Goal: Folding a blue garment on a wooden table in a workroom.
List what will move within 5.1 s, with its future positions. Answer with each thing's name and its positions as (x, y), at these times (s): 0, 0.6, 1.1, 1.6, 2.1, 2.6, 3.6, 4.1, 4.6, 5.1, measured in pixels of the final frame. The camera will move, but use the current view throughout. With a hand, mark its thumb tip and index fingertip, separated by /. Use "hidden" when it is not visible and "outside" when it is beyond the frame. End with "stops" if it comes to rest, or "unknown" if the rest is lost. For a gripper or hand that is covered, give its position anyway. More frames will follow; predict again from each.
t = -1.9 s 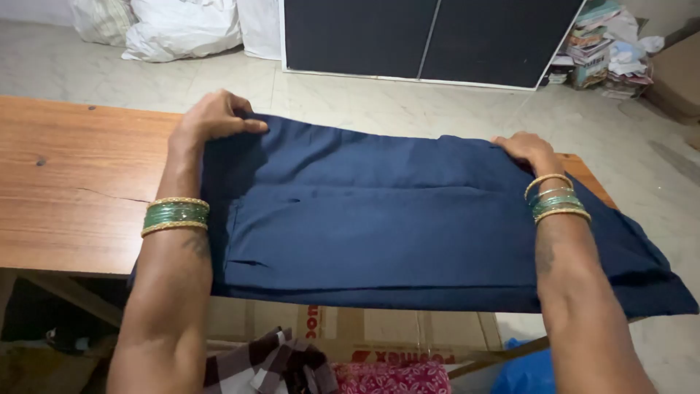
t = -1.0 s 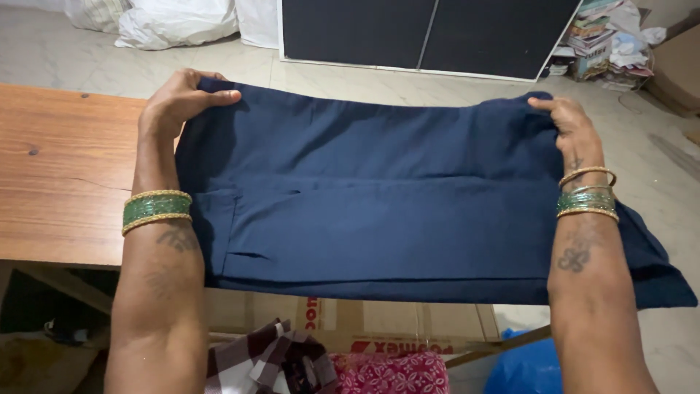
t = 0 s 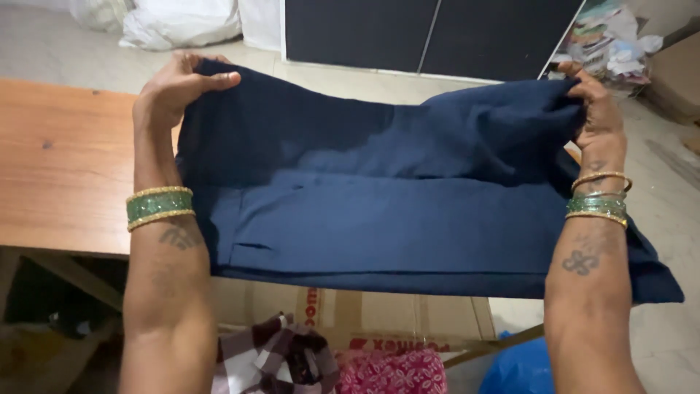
navy blue shirt: (394, 195) (396, 222) (420, 237) (437, 230) (431, 230) (426, 227) (417, 222) (422, 226) (405, 220) (411, 223)
left hand: (236, 79)/(235, 74) (208, 176)/(213, 164) (257, 182)/(267, 179) (444, 247)/(445, 207) (439, 240)/(447, 210) (432, 240)/(442, 214) (613, 250)/(553, 205) outside/(454, 361) (481, 393)/(462, 337) (459, 372)/(469, 354)
right hand: (567, 90)/(562, 66) (631, 158)/(630, 135) (583, 215)/(578, 194) (523, 129)/(528, 130) outside (598, 154)/(603, 144) (629, 182)/(628, 156) (631, 192)/(614, 173) (591, 188)/(604, 175) (599, 196)/(613, 185)

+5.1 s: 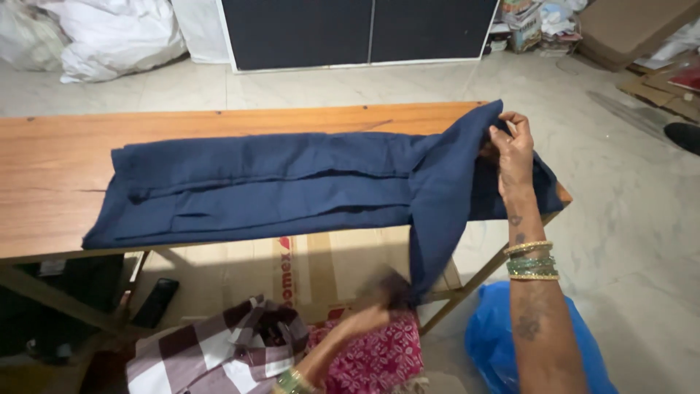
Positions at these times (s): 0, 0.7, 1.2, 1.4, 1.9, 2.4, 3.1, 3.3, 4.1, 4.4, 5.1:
navy blue shirt: (339, 184) (332, 182) (328, 165) (330, 171) (346, 180) (320, 178) (333, 157) (344, 163) (343, 158) (335, 162) (348, 161)
left hand: (405, 309)/(412, 292) (175, 113)/(193, 63) (146, 154)/(165, 148) (147, 137)/(156, 150) (148, 179)/(147, 198) (248, 149)/(218, 125) (231, 135)/(200, 114) (220, 123)/(204, 115) (287, 124)/(272, 115) (228, 142)/(208, 128) (172, 123)/(165, 113)
right hand: (492, 126)/(501, 115) (472, 139)/(473, 108) (456, 136)/(471, 120) (473, 126)/(488, 102) (476, 122)/(487, 123) (367, 133)/(388, 101) (407, 117)/(430, 105) (417, 109)/(442, 102) (441, 98)/(462, 96) (447, 102)/(466, 101) (461, 101)/(476, 97)

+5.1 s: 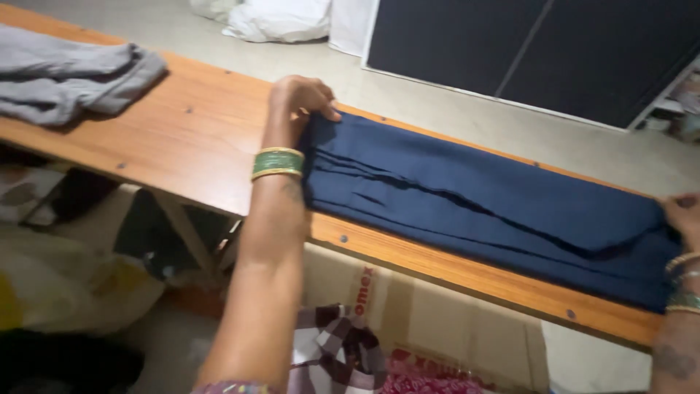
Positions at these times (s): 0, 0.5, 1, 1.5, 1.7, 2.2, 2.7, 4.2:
navy blue shirt: (481, 208) (476, 200) (470, 203) (458, 198) (455, 195) (462, 201) (450, 191) (453, 198)
left hand: (338, 118)/(332, 105) (325, 130)/(319, 102) (324, 128)/(304, 101) (319, 128)/(301, 99) (319, 128)/(302, 95) (326, 117)/(304, 103) (308, 114)/(295, 108) (567, 259)/(590, 241)
right hand: (637, 187)/(659, 189) (632, 195)/(662, 206) (633, 183)/(642, 188) (607, 196)/(647, 191) (602, 218)/(642, 176) (630, 209)/(675, 191) (639, 198)/(643, 207) (594, 187)/(593, 190)

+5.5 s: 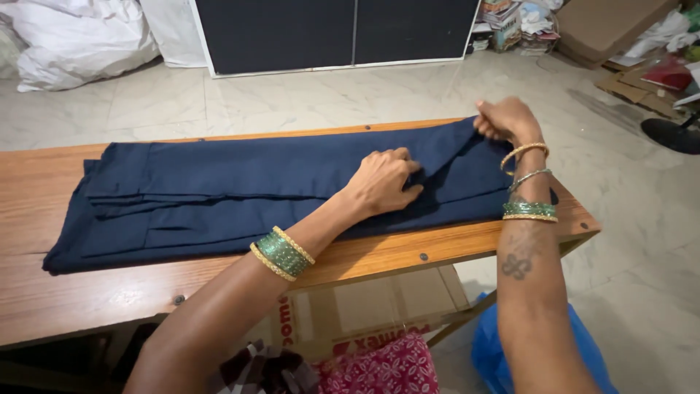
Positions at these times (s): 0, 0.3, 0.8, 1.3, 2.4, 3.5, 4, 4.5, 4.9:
navy blue shirt: (317, 188) (317, 187) (322, 182) (320, 179) (323, 168) (343, 165) (349, 174) (362, 171) (348, 169)
left hand: (419, 193)/(417, 167) (416, 158)/(417, 154) (427, 184)/(426, 180) (422, 186)/(444, 172) (429, 194)/(445, 175) (163, 134)/(133, 122) (147, 200)/(163, 162) (153, 150)/(151, 151) (138, 163)/(148, 156)
right hand: (481, 96)/(479, 116) (476, 99)/(478, 131) (468, 123)/(479, 118) (492, 97)/(492, 93) (443, 126)/(477, 115) (453, 128)/(486, 118) (456, 131)/(487, 123) (461, 129)/(490, 120) (461, 129)/(493, 119)

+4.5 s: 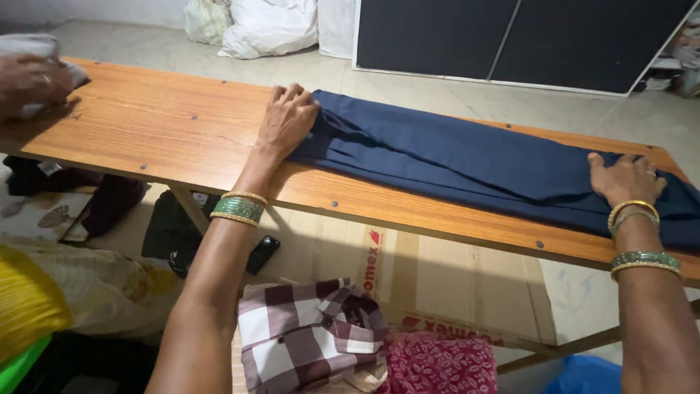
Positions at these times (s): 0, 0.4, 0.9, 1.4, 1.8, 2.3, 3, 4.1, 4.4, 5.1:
navy blue shirt: (476, 170) (464, 164) (471, 170) (467, 168) (455, 165) (447, 163) (449, 163) (438, 173) (437, 167) (440, 167)
left hand: (317, 111)/(315, 112) (306, 118)/(313, 114) (319, 121)/(308, 121) (399, 133)/(380, 113) (315, 111)/(288, 98) (320, 115)/(285, 116) (311, 113)/(289, 110) (299, 116)/(291, 113) (292, 113)/(285, 110) (298, 116)/(289, 113)
right hand: (593, 155)/(633, 153) (595, 154)/(638, 152) (588, 153)/(629, 152) (589, 152)/(628, 150) (586, 151)/(627, 149) (582, 148)/(623, 144) (582, 149)/(622, 145) (579, 135)/(582, 143) (426, 162)/(447, 137) (560, 173)/(592, 159)

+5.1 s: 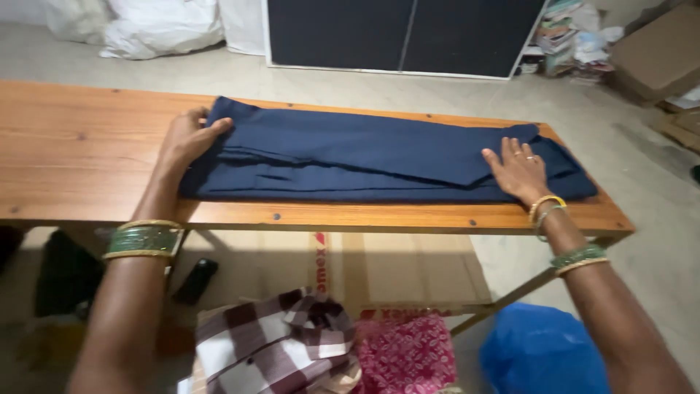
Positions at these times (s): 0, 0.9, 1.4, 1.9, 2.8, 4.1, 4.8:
navy blue shirt: (383, 159) (388, 161) (445, 165) (452, 164) (449, 159) (394, 153) (392, 155)
left hand: (229, 122)/(217, 119) (212, 114)/(218, 110) (370, 62)/(370, 59) (414, 127)/(416, 100) (379, 133)/(369, 111) (327, 131)/(311, 107) (343, 126)/(379, 106)
right hand: (485, 152)/(507, 137) (286, 191)/(308, 153) (343, 221)/(355, 180) (466, 218)/(462, 200) (402, 128)/(417, 113) (425, 125)/(445, 114) (423, 125)/(446, 115)

